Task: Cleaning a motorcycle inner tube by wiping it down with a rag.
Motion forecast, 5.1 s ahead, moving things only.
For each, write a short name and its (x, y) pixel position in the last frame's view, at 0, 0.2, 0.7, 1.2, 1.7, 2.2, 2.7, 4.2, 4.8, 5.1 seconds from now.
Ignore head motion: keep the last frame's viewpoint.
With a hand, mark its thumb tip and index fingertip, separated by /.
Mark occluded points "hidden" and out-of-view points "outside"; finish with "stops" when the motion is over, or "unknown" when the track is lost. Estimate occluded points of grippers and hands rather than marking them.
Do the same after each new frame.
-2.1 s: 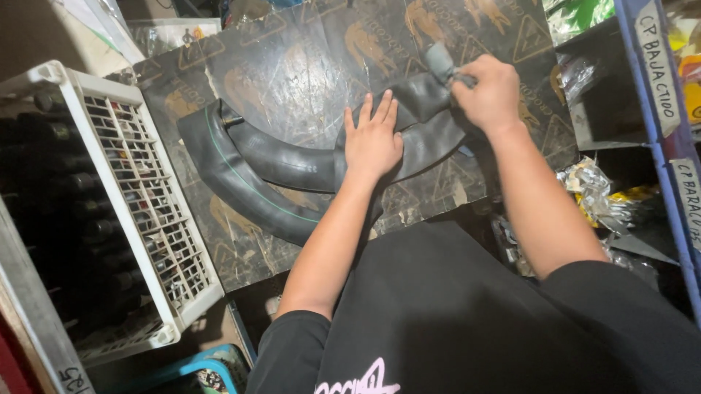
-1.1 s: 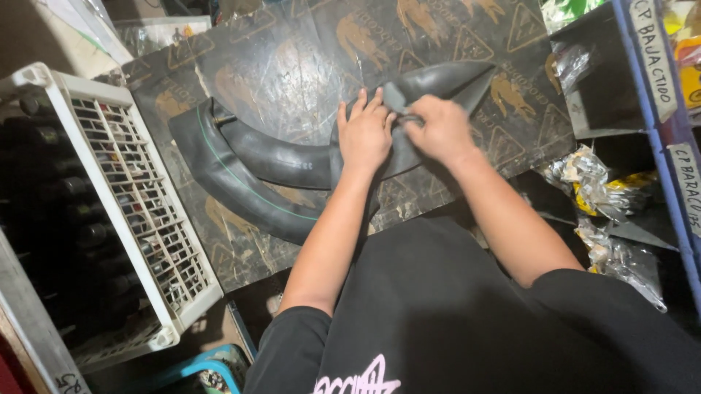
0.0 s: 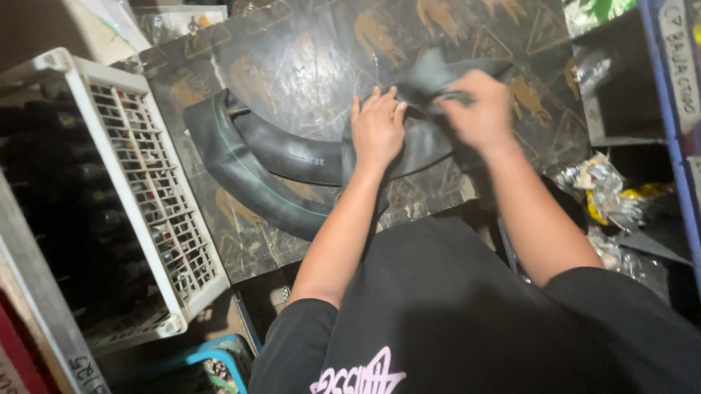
gray-blue rag: (436, 83) (419, 106) (429, 99) (442, 79) (400, 110) (407, 111) (415, 69) (440, 62) (455, 97) (456, 119)
left hand: (402, 107)/(398, 105) (401, 105)/(398, 112) (401, 105)/(397, 112) (401, 107)/(398, 111) (394, 113)/(395, 103) (388, 111)/(390, 92) (403, 117)/(396, 109) (404, 127)/(397, 110) (412, 139)/(402, 104) (412, 135)/(401, 103)
right hand: (442, 102)/(446, 91) (435, 125)/(438, 116) (448, 114)/(451, 106) (456, 98)/(459, 92) (411, 122)/(416, 117) (420, 112)/(420, 103) (422, 94)/(421, 80) (457, 79)/(459, 64) (469, 106)/(478, 100) (467, 71)/(473, 77)

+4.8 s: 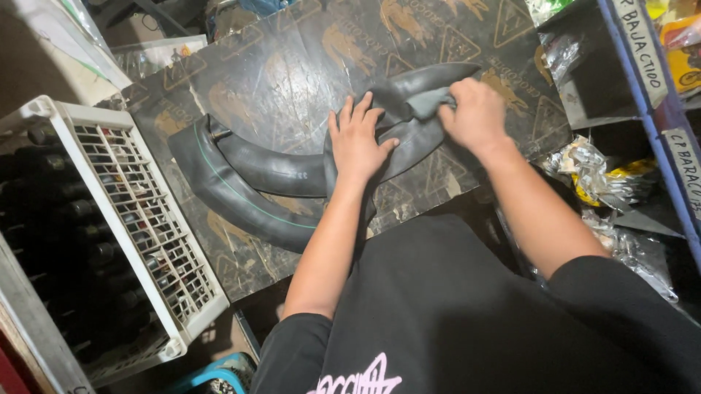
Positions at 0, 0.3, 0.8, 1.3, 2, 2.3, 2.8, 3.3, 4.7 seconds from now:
gray-blue rag: (432, 102) (430, 124) (398, 134) (406, 136) (407, 150) (419, 118) (396, 141) (384, 64) (406, 134)
right hand: (446, 109)/(454, 102) (436, 78)/(441, 83) (417, 158)/(412, 138) (422, 155)/(420, 131) (415, 169)/(411, 148) (435, 129)/(437, 107) (412, 162)/(408, 143) (406, 87)/(409, 67) (423, 148)/(423, 128)

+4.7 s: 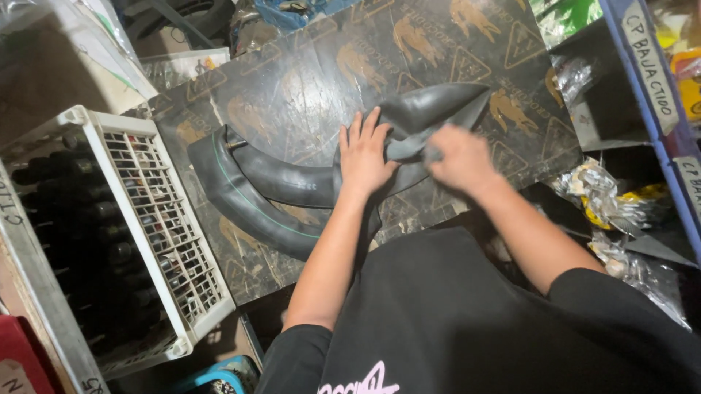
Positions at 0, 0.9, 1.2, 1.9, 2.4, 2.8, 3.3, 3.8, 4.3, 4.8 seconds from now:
black rubber inner tube: (331, 185) (331, 182) (331, 183) (332, 182) (332, 184) (330, 183) (341, 180) (340, 165) stops
gray-blue rag: (415, 148) (398, 121) (382, 114) (432, 95) (396, 143) (422, 120) (393, 126) (404, 64) (373, 112) (372, 102)
left hand: (394, 166)/(387, 129) (396, 168)/(378, 131) (397, 169)/(378, 129) (395, 164)/(378, 123) (394, 167)/(374, 129) (397, 168)/(362, 124) (398, 166)/(379, 132) (401, 173)/(369, 138) stops
right hand: (432, 162)/(433, 143) (418, 142)/(412, 120) (402, 148)/(395, 130) (451, 124)/(449, 97) (402, 170)/(410, 137) (435, 148)/(443, 131) (394, 142)/(394, 121) (409, 88)/(414, 72) (407, 128)/(392, 109) (380, 132)/(388, 103)

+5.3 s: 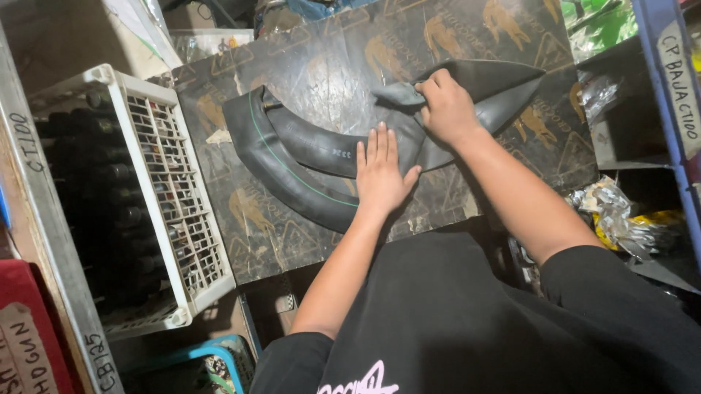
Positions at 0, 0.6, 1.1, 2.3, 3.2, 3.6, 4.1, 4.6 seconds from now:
gray-blue rag: (401, 96) (385, 131) (372, 110) (381, 133) (403, 115) (395, 122) (398, 109) (394, 130)
left hand: (417, 169)/(387, 132) (415, 173)/(394, 145) (417, 170)/(388, 135) (411, 172)/(388, 139) (412, 169)/(388, 135) (412, 170)/(389, 139) (415, 174)/(390, 135) (413, 179)/(392, 147)
right hand: (427, 101)/(422, 88) (412, 142)/(405, 121) (397, 122)/(391, 107) (408, 150)/(401, 131) (426, 121)/(421, 102) (418, 130)/(414, 107) (418, 134)/(415, 112) (414, 156)/(412, 131)

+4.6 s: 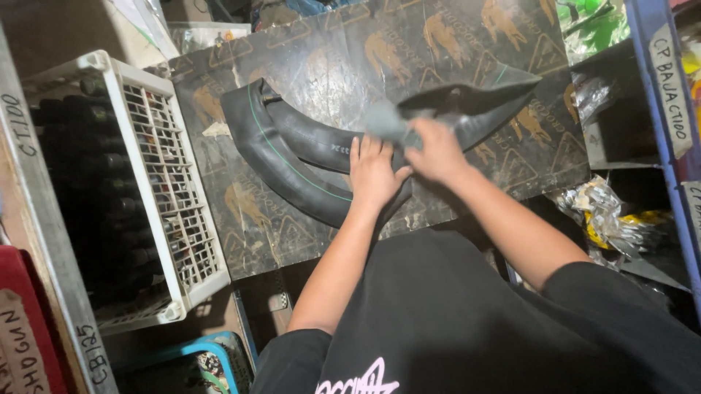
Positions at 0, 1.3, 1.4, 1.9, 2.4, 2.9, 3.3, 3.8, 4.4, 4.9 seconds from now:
black rubber inner tube: (352, 152) (352, 151) (351, 152) (352, 151) (351, 154) (351, 155) (354, 154) (351, 156) (394, 151) (405, 142)
gray-blue rag: (391, 126) (393, 139) (403, 108) (388, 129) (397, 119) (390, 117) (393, 117) (328, 152) (370, 122) (412, 99)
left hand: (409, 175)/(389, 143) (413, 173)/(384, 132) (412, 174)/(385, 133) (410, 177)/(388, 140) (412, 176)/(385, 135) (414, 176)/(386, 133) (415, 173)/(390, 135) (402, 176)/(387, 174) (444, 173)/(427, 168) (457, 169)/(432, 145)
right hand: (411, 152)/(409, 128) (414, 141)/(406, 124) (423, 121)/(417, 106) (415, 154)/(407, 136) (422, 120)/(419, 100) (417, 121)/(408, 104) (417, 129)/(407, 111) (359, 147)/(345, 136) (405, 127)/(400, 122) (432, 110)/(428, 95)

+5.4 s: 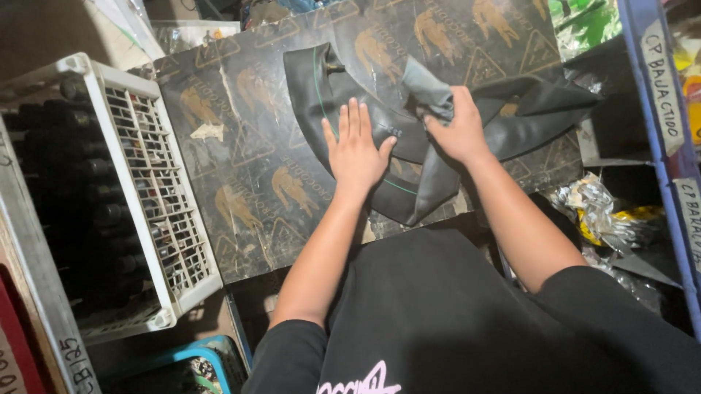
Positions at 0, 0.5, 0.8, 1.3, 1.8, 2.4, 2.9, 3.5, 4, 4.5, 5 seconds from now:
gray-blue rag: (430, 91) (375, 132) (374, 136) (381, 126) (398, 142) (394, 141) (373, 114) (386, 135) (388, 142) (393, 141) (386, 135)
left hand: (394, 142)/(361, 107) (392, 146)/(355, 107) (384, 151)/(352, 105) (392, 153)/(355, 104) (388, 155)/(352, 106) (382, 153)/(351, 104) (395, 150)/(350, 105) (384, 153)/(349, 105) (378, 154)/(348, 107) (382, 155)/(348, 104) (376, 155)/(347, 105)
right hand: (427, 121)/(440, 98) (390, 118)/(383, 117) (388, 147)/(384, 122) (386, 124)/(390, 114) (413, 145)/(411, 134) (408, 141)/(407, 129) (382, 120)/(382, 103) (404, 135)/(398, 124) (405, 142)/(398, 128) (404, 135)/(400, 130) (402, 126)/(399, 121)

